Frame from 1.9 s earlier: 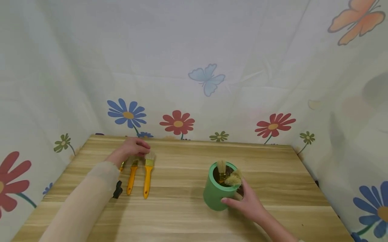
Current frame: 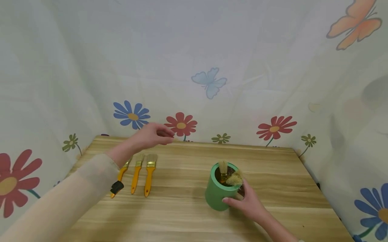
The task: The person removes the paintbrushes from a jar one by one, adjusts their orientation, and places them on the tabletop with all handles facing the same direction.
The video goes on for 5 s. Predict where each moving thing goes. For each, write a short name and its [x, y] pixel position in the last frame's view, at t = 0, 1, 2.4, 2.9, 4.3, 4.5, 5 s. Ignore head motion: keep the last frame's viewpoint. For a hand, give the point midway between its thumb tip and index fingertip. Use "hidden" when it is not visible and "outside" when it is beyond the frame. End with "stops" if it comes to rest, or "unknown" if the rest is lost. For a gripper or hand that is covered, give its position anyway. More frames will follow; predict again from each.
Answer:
narrow yellow-handled paintbrush: [224, 175] [224, 175] [225, 174] [228, 174] [229, 171] [229, 168] [227, 159]
left hand: [171, 138] [206, 158] [221, 165] [225, 167] [222, 154] [221, 150] [215, 137]

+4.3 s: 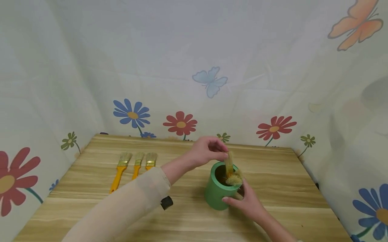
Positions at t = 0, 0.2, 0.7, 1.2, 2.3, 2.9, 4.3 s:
narrow yellow-handled paintbrush: [229, 171] [229, 167] [227, 158] [216, 149] [175, 158] [169, 163] [165, 171]
left hand: [223, 153] [221, 149] [216, 136] [202, 126] [168, 133] [166, 139] [164, 149]

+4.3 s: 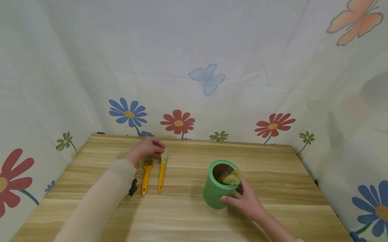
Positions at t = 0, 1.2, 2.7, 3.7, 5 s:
narrow yellow-handled paintbrush: [231, 177] [231, 177] [231, 177] [232, 179] [216, 155]
left hand: [162, 149] [169, 141] [224, 175] [225, 178] [209, 138]

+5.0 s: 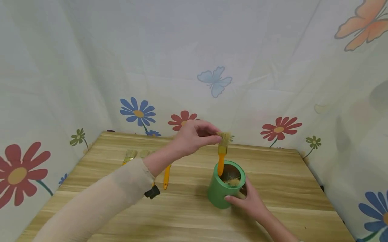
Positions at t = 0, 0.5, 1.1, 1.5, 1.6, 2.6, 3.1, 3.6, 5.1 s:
narrow yellow-handled paintbrush: [222, 155] [209, 146] [188, 155] [182, 164] [181, 164] [180, 166] [179, 167] [179, 168] [175, 166]
left hand: [216, 138] [202, 128] [184, 134] [180, 143] [180, 143] [178, 145] [176, 147] [176, 150] [181, 140]

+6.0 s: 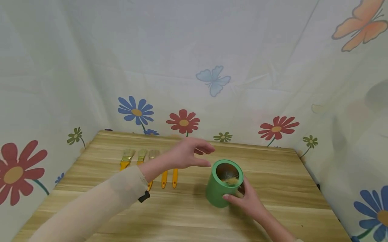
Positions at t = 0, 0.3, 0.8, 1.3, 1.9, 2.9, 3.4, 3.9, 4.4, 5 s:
narrow yellow-handled paintbrush: [230, 181] [230, 181] [230, 181] [230, 181] [235, 179] [230, 156] [214, 141] [195, 151] [188, 164] [187, 167]
left hand: [209, 157] [216, 167] [223, 177] [226, 180] [229, 178] [223, 139] [204, 123] [189, 132] [184, 143] [183, 148]

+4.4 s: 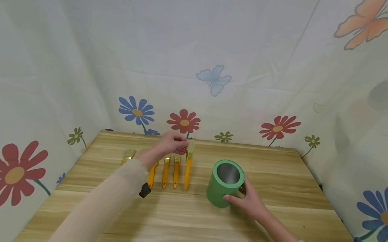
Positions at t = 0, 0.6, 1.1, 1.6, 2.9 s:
left hand: [185, 143] [184, 148] [183, 150] [182, 150] [185, 143]

